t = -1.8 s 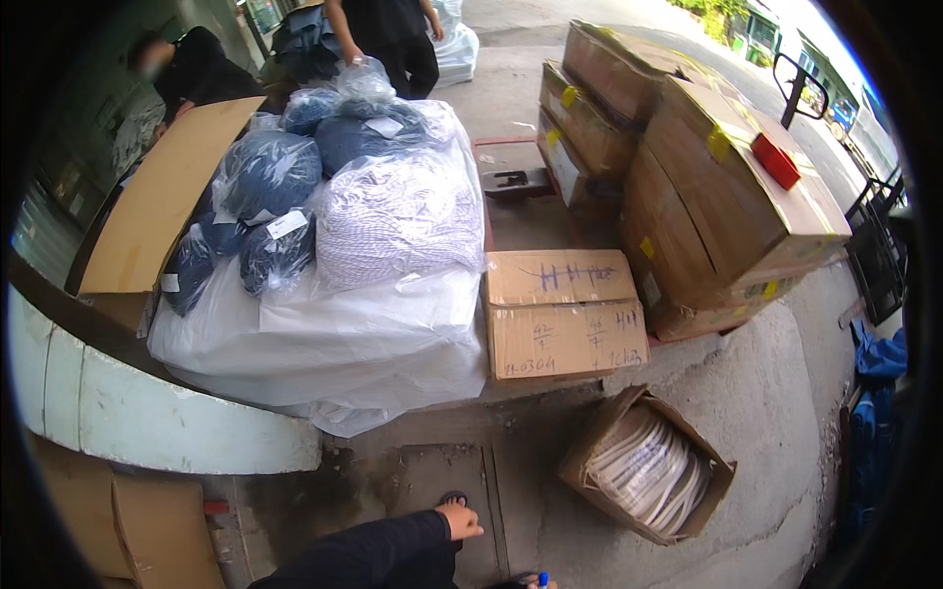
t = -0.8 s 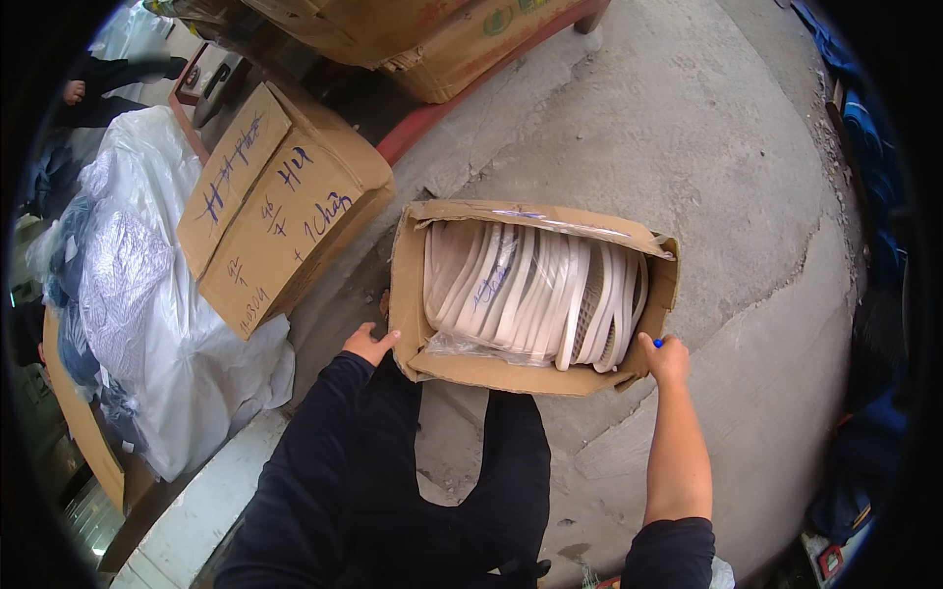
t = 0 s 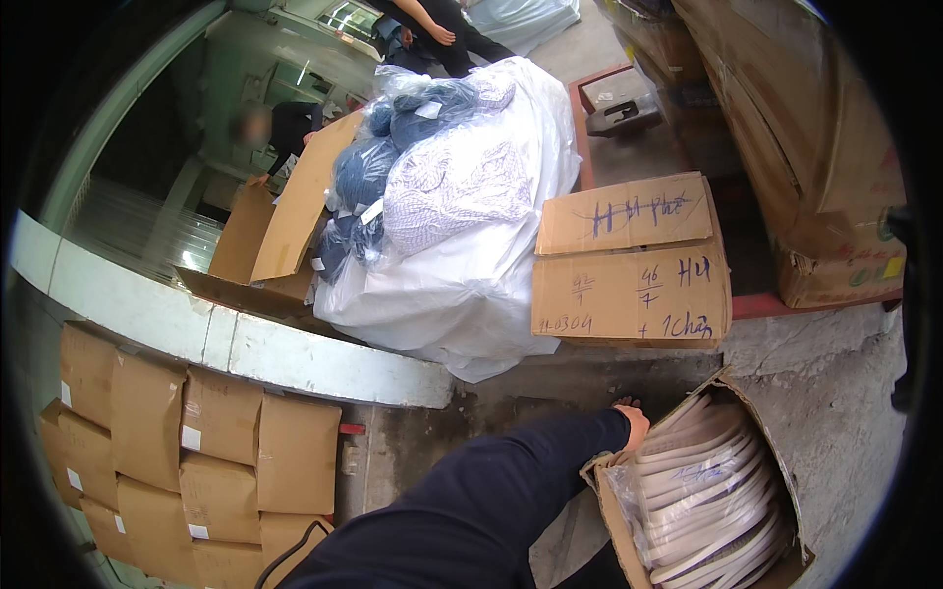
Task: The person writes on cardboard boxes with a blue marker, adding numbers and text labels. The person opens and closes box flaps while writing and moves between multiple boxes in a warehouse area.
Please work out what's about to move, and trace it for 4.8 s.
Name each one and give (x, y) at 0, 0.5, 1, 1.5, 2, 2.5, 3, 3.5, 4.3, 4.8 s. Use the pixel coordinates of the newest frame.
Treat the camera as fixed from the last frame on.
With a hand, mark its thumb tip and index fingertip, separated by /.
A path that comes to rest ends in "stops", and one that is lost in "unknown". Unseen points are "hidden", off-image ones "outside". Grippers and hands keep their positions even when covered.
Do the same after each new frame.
open cardboard box of white soles: (698, 493) (645, 564) (539, 322) (532, 174) (544, 158) (555, 157) stops
blue marker: hidden hidden hidden (789, 167) (862, 362) (850, 516) hidden hidden (809, 485) (726, 334)
left hand: (634, 440)/(629, 437) (544, 455)/(525, 435) (400, 301)/(389, 309) (416, 250)/(412, 270) (412, 213)/(410, 243) (564, 494)/(555, 493) outside (615, 548)/(601, 542) (816, 504)/(796, 497) (723, 363)/(706, 365)

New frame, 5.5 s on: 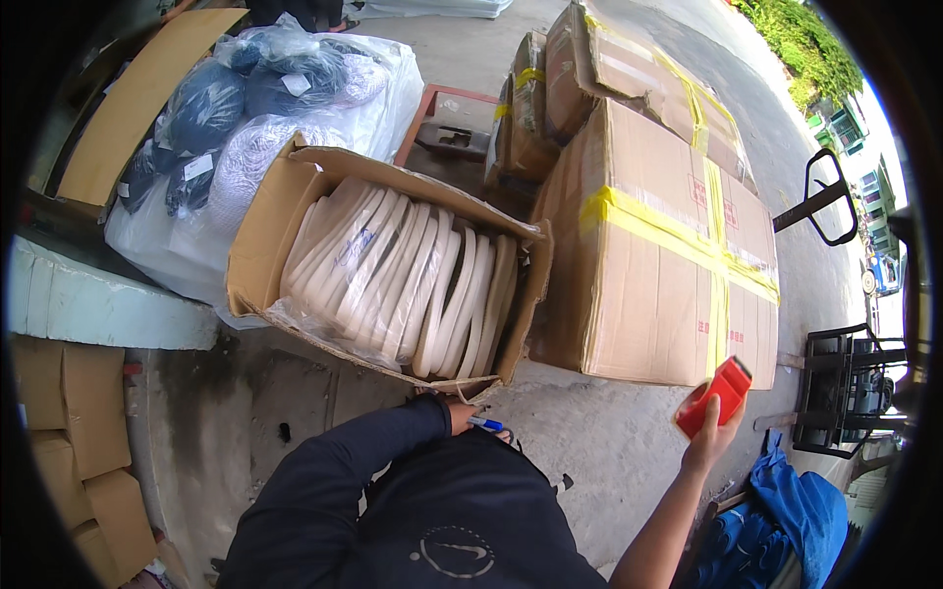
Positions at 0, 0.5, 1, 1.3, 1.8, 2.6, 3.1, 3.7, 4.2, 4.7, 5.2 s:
blue marker: (485, 424) (491, 438) (496, 385) (508, 392) (541, 449) (660, 516) (732, 448) (790, 320) (783, 213) (760, 130) hidden
red tape dispenser: (713, 399) (555, 519) (572, 455) (587, 461) (590, 505) (590, 566) hidden hidden hidden hidden hidden
left hand: (469, 429)/(475, 413) (486, 430)/(495, 418) (476, 379)/(487, 364) (486, 385)/(491, 375) (528, 459)/(531, 442) (649, 520)/(661, 514) (731, 454)/(733, 445) (792, 324)/(788, 321) (786, 242)/(779, 240) (765, 130)/(758, 130) (725, 82)/(724, 93)
right hand: (710, 396)/(735, 380) (550, 512)/(567, 506) (567, 455)/(588, 448) (580, 457)/(596, 448) (583, 479)/(585, 473) (610, 540)/(604, 537) (674, 530)/(668, 529) (749, 386)/(747, 388) (771, 259)/(770, 257) (755, 206)/(753, 207) (714, 97)/(713, 98)

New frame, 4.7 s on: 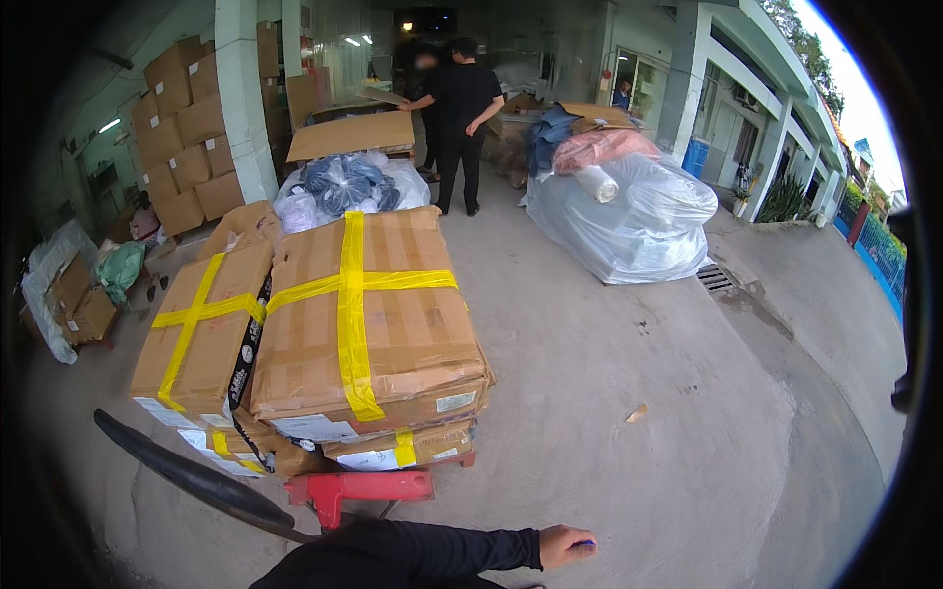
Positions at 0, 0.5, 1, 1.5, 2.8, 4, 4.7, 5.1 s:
blue marker: (584, 546) hidden hidden hidden (558, 222) (529, 210) (511, 199) (517, 194)
left hand: (591, 554)/(589, 548) (647, 441)/(630, 460) (638, 322)/(634, 336) (612, 273)/(611, 279) (561, 221)/(566, 226) (531, 213)/(532, 214) (513, 195)/(513, 200) (519, 192)/(521, 194)
right hand: outside (701, 495)/(701, 498) (671, 425)/(672, 428) (654, 375)/(655, 378) (628, 303)/(627, 304) (610, 286)/(609, 288) (588, 277)/(586, 279) (575, 246)/(574, 248)

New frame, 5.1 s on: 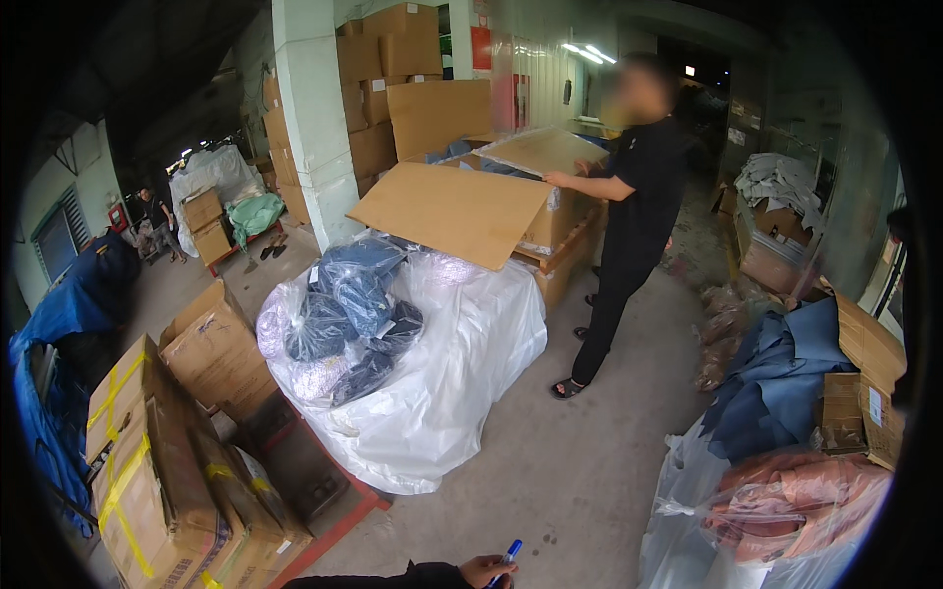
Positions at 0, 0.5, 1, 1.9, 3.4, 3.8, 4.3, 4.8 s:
blue marker: (505, 561) (563, 483) (584, 291) (587, 279) (556, 286) (544, 292) (554, 286) (546, 283)
left hand: (511, 562)/(513, 565) (556, 484)/(559, 470) (581, 312)/(575, 280) (593, 297)/(578, 270) (552, 289)/(564, 289) (553, 297)/(549, 296) (548, 284)/(565, 295) (545, 291)/(547, 297)
right hand: outside outside (630, 577)/(615, 578) (633, 534)/(625, 538) (612, 549)/(618, 547) (601, 565)/(600, 565) (604, 543)/(599, 545) (596, 536)/(593, 537)

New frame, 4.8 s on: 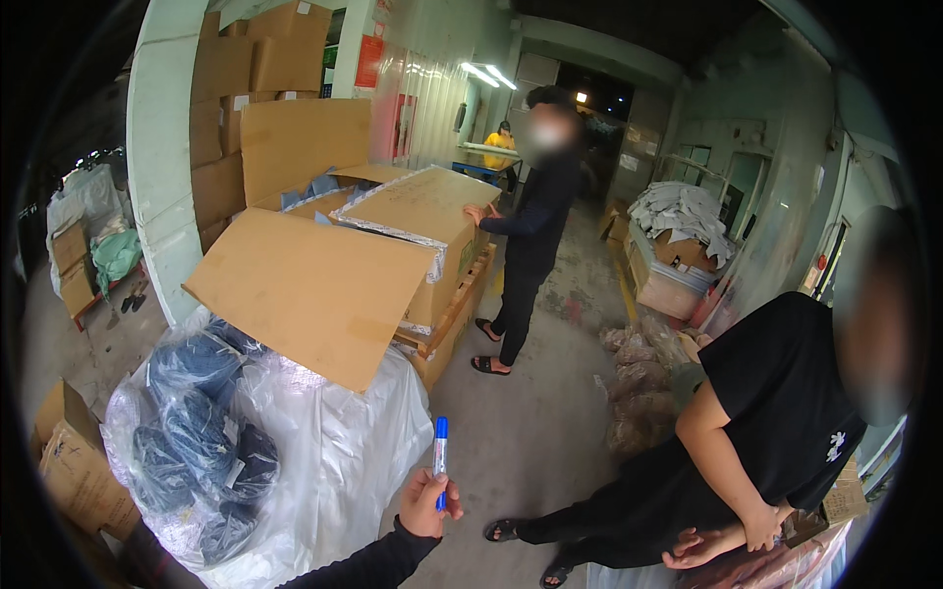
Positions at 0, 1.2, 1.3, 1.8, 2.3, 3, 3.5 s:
blue marker: (441, 461) (556, 526) (574, 528) (498, 525) (448, 523) (484, 529) (509, 537)
left hand: (441, 477)/(443, 482) (558, 554)/(567, 535) (568, 558)/(577, 539) (514, 554)/(505, 540) (462, 548)/(459, 540) (494, 555)/(489, 549) (518, 562)/(507, 559)

